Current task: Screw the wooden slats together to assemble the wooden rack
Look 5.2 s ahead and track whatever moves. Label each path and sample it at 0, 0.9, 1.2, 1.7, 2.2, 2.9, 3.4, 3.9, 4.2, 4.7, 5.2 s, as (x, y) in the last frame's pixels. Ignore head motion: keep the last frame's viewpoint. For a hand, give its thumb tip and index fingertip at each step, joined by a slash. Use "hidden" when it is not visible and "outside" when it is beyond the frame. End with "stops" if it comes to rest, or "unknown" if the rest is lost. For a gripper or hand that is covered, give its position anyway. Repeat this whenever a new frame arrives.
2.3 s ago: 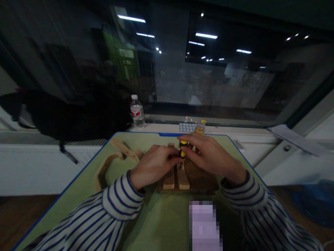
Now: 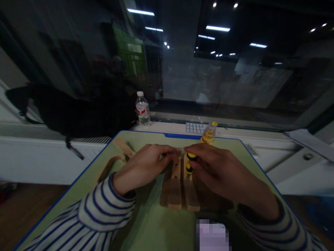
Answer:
left hand: (174, 155)/(180, 154) (180, 165)/(188, 166) (182, 176)/(189, 166) (194, 184)/(191, 172) (192, 171)/(192, 174) (191, 176)/(193, 173) (190, 176)/(191, 173) (191, 177)/(191, 172) (191, 175)/(190, 175) (194, 177)/(193, 169) (192, 173)/(191, 170)
right hand: (194, 165)/(181, 153) (195, 168)/(191, 157) (192, 172)/(191, 158) (187, 168)/(193, 158) (197, 159)/(186, 146) (193, 160)/(188, 152) (198, 162)/(186, 153) (196, 163)/(190, 154) (198, 164)/(183, 152) (195, 160)/(187, 152) (194, 161)/(187, 153)

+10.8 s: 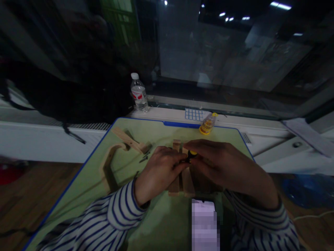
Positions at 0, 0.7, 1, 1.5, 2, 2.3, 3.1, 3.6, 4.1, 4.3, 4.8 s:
left hand: (188, 163)/(188, 164) (191, 164)/(191, 160) (190, 164)/(190, 160) (188, 163)/(188, 165) (190, 165)/(189, 159) (189, 164)/(190, 160) (187, 162)/(194, 160) (187, 162)/(188, 160) (186, 163)/(192, 161) (187, 163)/(191, 164) (188, 164)/(190, 161)
right hand: (195, 162)/(181, 147) (189, 156)/(184, 148) (189, 157)/(188, 150) (195, 160)/(182, 146) (191, 157)/(184, 147) (188, 158)/(187, 149) (190, 158)/(181, 150) (190, 157)/(183, 151) (187, 159)/(183, 149) (192, 160)/(182, 149) (190, 159)/(183, 152)

